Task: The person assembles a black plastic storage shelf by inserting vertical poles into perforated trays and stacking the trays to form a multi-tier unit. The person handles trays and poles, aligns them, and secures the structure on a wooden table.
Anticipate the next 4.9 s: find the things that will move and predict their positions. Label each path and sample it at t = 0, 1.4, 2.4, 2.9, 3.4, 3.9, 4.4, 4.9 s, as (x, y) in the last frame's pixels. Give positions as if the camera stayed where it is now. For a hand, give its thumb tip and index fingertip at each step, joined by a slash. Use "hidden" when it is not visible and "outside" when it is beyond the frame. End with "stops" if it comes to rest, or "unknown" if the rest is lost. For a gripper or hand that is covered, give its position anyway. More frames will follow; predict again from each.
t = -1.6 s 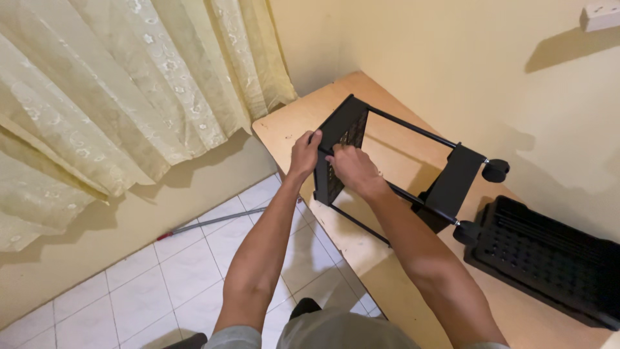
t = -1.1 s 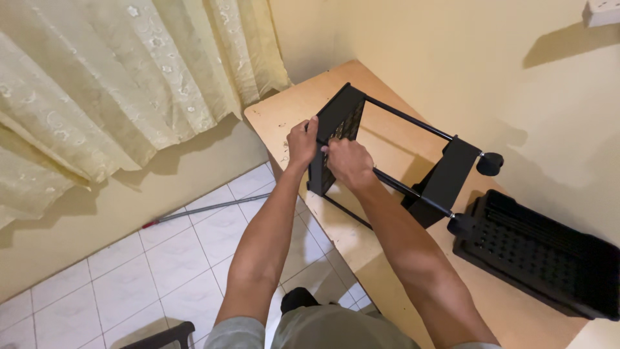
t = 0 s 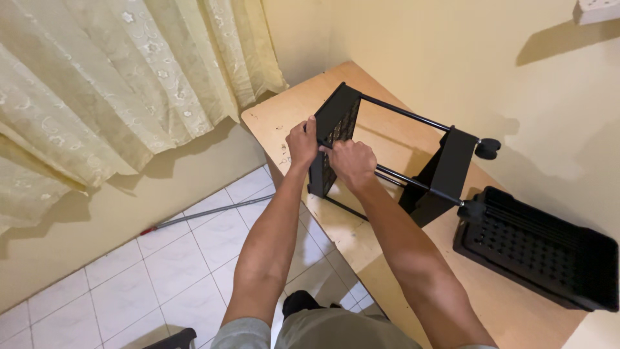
black perforated plastic tray: (335, 128) (319, 141) (306, 154) (308, 146) (316, 134) (323, 141) (319, 143) (317, 144)
black wheeled tray with four poles: (441, 178) (435, 171) (412, 154) (410, 148) (415, 146) (416, 154) stops
left hand: (312, 117)/(313, 130) (304, 160)/(298, 155) (307, 148)/(298, 133) (308, 184)/(300, 171) (308, 166)/(302, 153) (313, 162)/(306, 152) (305, 169)/(301, 175) (302, 174)/(300, 179)
right hand: (321, 151)/(341, 157) (351, 154)/(351, 139) (405, 186)/(435, 164) (403, 175)/(431, 158) (394, 189)/(431, 166) (401, 185)/(430, 166) (399, 180)/(425, 164) (378, 197)/(390, 191)

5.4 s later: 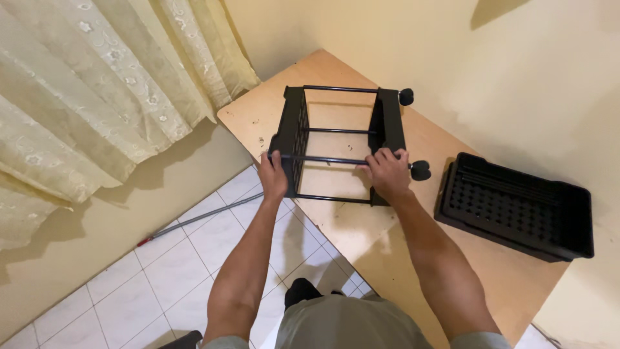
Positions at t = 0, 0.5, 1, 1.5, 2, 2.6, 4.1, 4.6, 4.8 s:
black perforated plastic tray: (292, 141) (291, 145) (289, 143) (291, 160) (292, 161) (289, 160) (296, 148) stops
black wheeled tray with four poles: (388, 139) (402, 163) (399, 172) (390, 202) (399, 181) (401, 180) (407, 177) stops
left hand: (277, 151)/(272, 151) (281, 99)/(279, 111) (284, 90)/(279, 104) (294, 101)/(284, 112) (293, 97)/(284, 111) (283, 96)/(277, 111) (277, 142)/(275, 138) stops
right hand: (359, 166)/(369, 160) (371, 120)/(394, 119) (355, 111)/(371, 128) (325, 120)/(327, 125) (300, 122)/(311, 118) (294, 120)/(319, 127) (297, 176)/(301, 160) (290, 172)/(302, 167) (292, 172)/(305, 168)

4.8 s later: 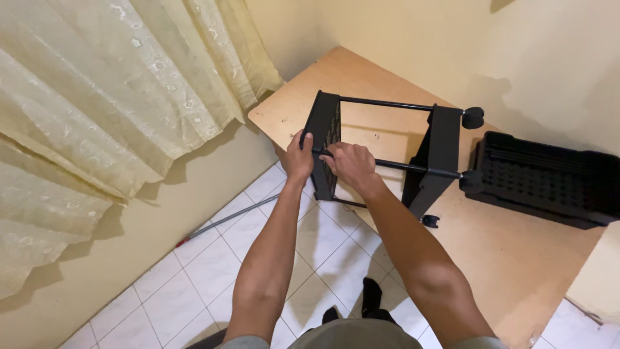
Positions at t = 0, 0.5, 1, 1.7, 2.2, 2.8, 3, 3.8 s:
black wheeled tray with four poles: (435, 163) (437, 159) (449, 154) (442, 150) (440, 141) (427, 137) stops
left hand: (310, 133)/(305, 129) (315, 132)/(308, 128) (316, 142)/(307, 138) (326, 179)/(319, 166) (319, 164)/(320, 169) (316, 125)/(314, 118) (318, 133)/(315, 124) (325, 130)/(324, 116)
right hand: (322, 159)/(333, 155) (325, 161)/(335, 150) (388, 175)/(393, 158) (414, 202)/(452, 180) (413, 189)/(445, 174) (413, 154)/(438, 148) (413, 156)/(436, 153) (416, 148)/(440, 146)

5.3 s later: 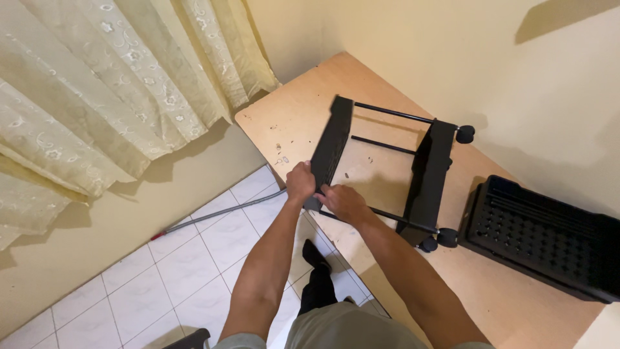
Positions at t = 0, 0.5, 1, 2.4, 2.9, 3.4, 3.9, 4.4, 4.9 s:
black perforated plastic tray: (330, 149) (324, 151) (317, 128) (453, 222) (533, 231) (549, 221) (539, 217) (541, 216) (533, 215)
black wheeled tray with four poles: (428, 181) (429, 180) (444, 182) stops
left hand: (306, 161)/(307, 170) (302, 161)/(303, 169) (303, 159)/(300, 161) (371, 240)/(359, 216) (436, 233)/(424, 207) (467, 217)/(461, 196) (458, 215)/(455, 196) (453, 209)/(448, 191) (444, 211)/(438, 194)
right hand: (317, 197)/(328, 196) (323, 199)/(332, 192) (342, 174)/(354, 169) (530, 247)/(521, 241) (613, 273)/(598, 271) (603, 262)/(592, 259) (590, 255)/(585, 249) (593, 260)/(588, 254) (588, 259)/(579, 254)

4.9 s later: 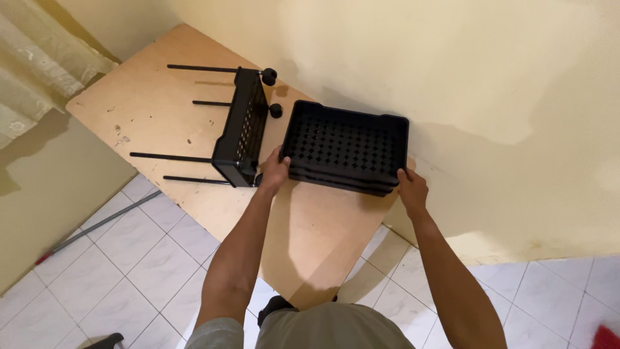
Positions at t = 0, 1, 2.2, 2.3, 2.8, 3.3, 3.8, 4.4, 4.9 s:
black perforated plastic tray: (346, 142) (362, 143) stops
black wheeled tray with four poles: (241, 128) (241, 128) (246, 118) (245, 112) (217, 98) (185, 93) (201, 104) (188, 98) (185, 97)
left hand: (288, 158)/(283, 144) (208, 224)/(218, 212) (177, 193)/(187, 187) (177, 186)/(186, 181) (180, 159)/(174, 157) (160, 126)/(168, 119) (179, 135)/(183, 130) (166, 113)/(167, 94) (160, 110)/(165, 107)
right hand: (400, 171)/(400, 170) (281, 187)/(285, 181) (246, 160)/(254, 129) (243, 155)/(250, 126) (219, 131)/(225, 105) (212, 125)/(224, 106) (242, 145)/(253, 129) (246, 139)/(268, 127) (197, 160)/(201, 149)

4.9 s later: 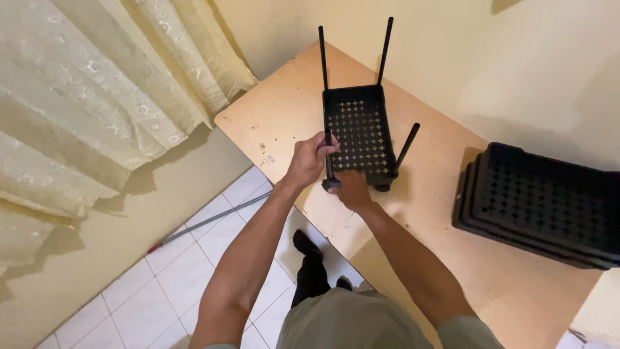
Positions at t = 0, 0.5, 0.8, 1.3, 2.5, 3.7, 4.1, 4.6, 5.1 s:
black wheeled tray with four poles: (358, 135) (349, 131) (348, 130) (346, 127) (351, 127) (354, 124) (358, 124) stops
left hand: (328, 146)/(334, 143) (332, 145)/(334, 139) (339, 143)/(341, 137) (332, 145)/(334, 141) (354, 139)/(342, 157) (340, 149)/(344, 145) (345, 144)/(342, 142) (345, 140)/(343, 140) (340, 143)/(342, 139)
right hand: (330, 190)/(334, 177) (334, 187)/(335, 180) (334, 184)/(337, 176) (338, 180)/(340, 178) (340, 189)/(342, 181) (343, 182)/(342, 178) stops

